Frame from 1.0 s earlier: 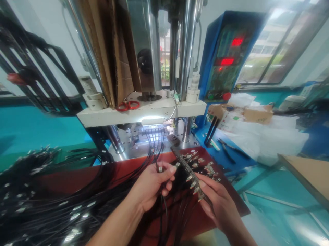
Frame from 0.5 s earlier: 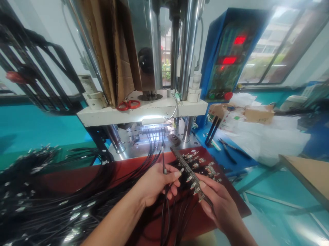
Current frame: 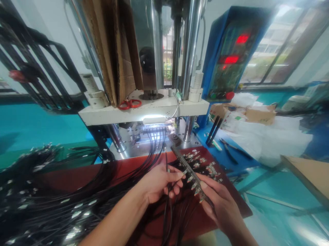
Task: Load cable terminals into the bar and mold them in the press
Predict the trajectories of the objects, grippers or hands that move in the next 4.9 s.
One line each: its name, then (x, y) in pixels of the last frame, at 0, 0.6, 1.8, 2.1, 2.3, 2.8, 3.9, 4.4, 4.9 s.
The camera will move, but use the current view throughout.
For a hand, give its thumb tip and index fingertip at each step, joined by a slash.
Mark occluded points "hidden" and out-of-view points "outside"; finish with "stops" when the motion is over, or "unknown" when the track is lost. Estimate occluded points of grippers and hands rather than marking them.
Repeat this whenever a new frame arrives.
bunch of black cables with bare metal terminals: (169, 191) (171, 192) (164, 192) (154, 191) (144, 194) (143, 196) (161, 191) stops
left hand: (185, 175)/(184, 178) (188, 174)/(183, 176) (171, 173)/(166, 172) (169, 167)/(165, 173) (163, 174)/(160, 181) (164, 180)/(161, 185) (179, 170)/(178, 174) (181, 169)/(177, 173) (182, 170)/(179, 173)

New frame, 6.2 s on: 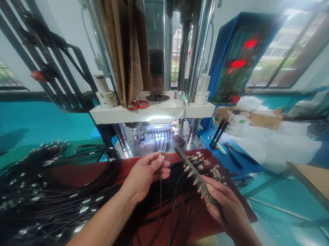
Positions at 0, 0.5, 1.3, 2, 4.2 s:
dark metal terminal bar: (196, 176) (195, 175) (193, 175) (193, 175) (177, 159)
bunch of black cables with bare metal terminals: (161, 184) (160, 187) (162, 186) (162, 186) (163, 174)
bunch of black cables with molded plugs: (160, 144) (160, 144) (160, 144) (160, 144) (148, 151)
left hand: (166, 160)/(166, 159) (181, 168)/(177, 174) (182, 169)/(180, 174) (181, 162)/(177, 169) (153, 165)/(155, 161)
right hand: (206, 195)/(202, 182) (207, 192)/(200, 181) (206, 186)/(200, 178) (206, 185)/(199, 180) (154, 134)/(153, 136)

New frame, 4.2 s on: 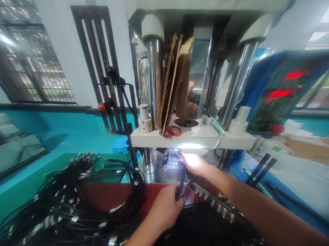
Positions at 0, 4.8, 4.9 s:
dark metal terminal bar: (177, 159) (189, 170) (192, 172)
bunch of black cables with molded plugs: (181, 183) hidden (135, 187)
right hand: (181, 159)/(180, 161) (211, 170)/(208, 173) (214, 174)/(211, 176)

